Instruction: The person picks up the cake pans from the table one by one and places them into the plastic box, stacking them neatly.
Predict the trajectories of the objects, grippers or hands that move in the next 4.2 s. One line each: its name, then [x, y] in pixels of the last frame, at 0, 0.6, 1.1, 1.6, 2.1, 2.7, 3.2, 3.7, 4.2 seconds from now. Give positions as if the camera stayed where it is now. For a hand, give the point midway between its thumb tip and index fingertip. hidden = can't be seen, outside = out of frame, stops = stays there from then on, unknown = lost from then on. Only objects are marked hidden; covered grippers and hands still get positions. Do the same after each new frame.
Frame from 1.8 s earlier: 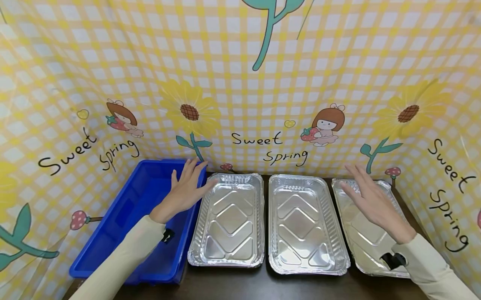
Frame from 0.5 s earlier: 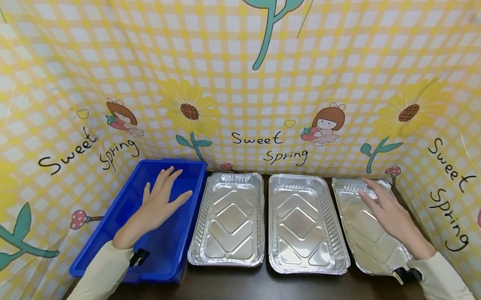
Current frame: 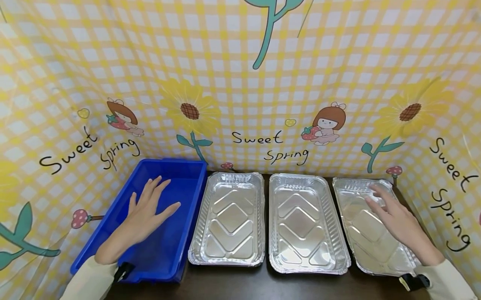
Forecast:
left hand: [168, 191] [153, 195] [140, 199] [126, 208] [120, 212] [116, 217] [116, 219] [115, 221] [114, 223]
right hand: [357, 190] [366, 197] [372, 198] [380, 201] [386, 204] [390, 206] [395, 212] [398, 216] [400, 218]

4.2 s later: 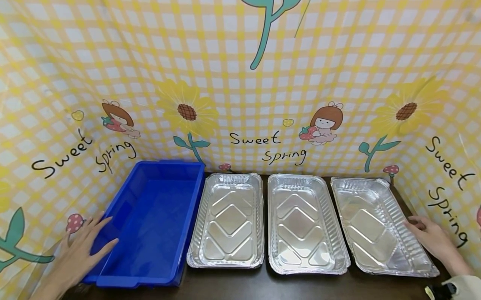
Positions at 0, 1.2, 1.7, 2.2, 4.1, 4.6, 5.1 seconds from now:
rectangular aluminum foil cake pan: [374, 226] [374, 225] [374, 224] [376, 225] hidden [384, 212] [369, 211]

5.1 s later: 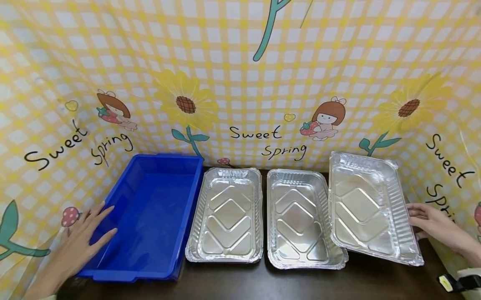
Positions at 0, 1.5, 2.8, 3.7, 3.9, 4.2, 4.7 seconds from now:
rectangular aluminum foil cake pan: [368, 208] [304, 197] [248, 196] [227, 192] [215, 194] [202, 197] [186, 189]
right hand: [395, 209] [329, 198] [276, 195] [256, 191] [246, 190] [232, 191] [219, 185]

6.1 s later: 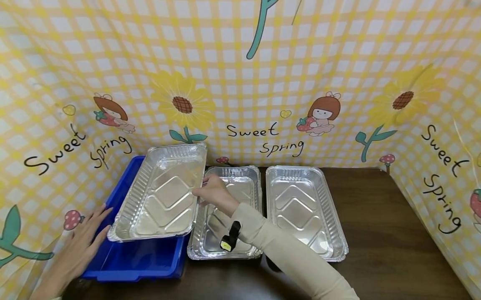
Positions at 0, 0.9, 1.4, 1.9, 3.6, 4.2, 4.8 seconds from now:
rectangular aluminum foil cake pan: [163, 193] [155, 192] [151, 197] [148, 200] [146, 212] stops
right hand: [189, 189] [182, 189] [178, 190] [172, 195] [162, 211] [159, 211] [167, 209]

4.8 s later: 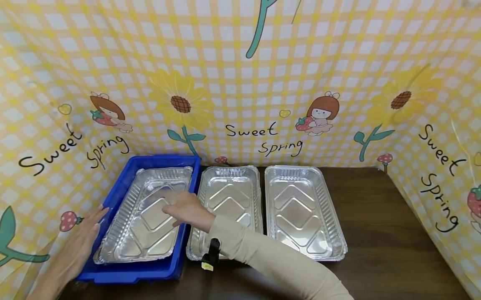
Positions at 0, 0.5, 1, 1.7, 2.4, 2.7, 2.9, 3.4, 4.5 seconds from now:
right hand: [166, 210] [171, 198] [178, 198] [188, 198] [197, 200] [202, 201] [205, 201] [216, 201] [238, 195]

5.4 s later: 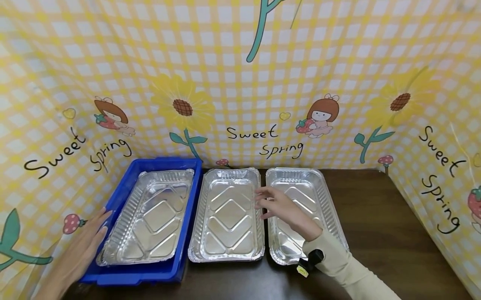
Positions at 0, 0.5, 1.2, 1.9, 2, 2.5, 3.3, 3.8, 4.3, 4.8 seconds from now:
right hand: [249, 197] [257, 196] [275, 198] [290, 199] [292, 200] [301, 199] [321, 202] [330, 205] [334, 206] [329, 207]

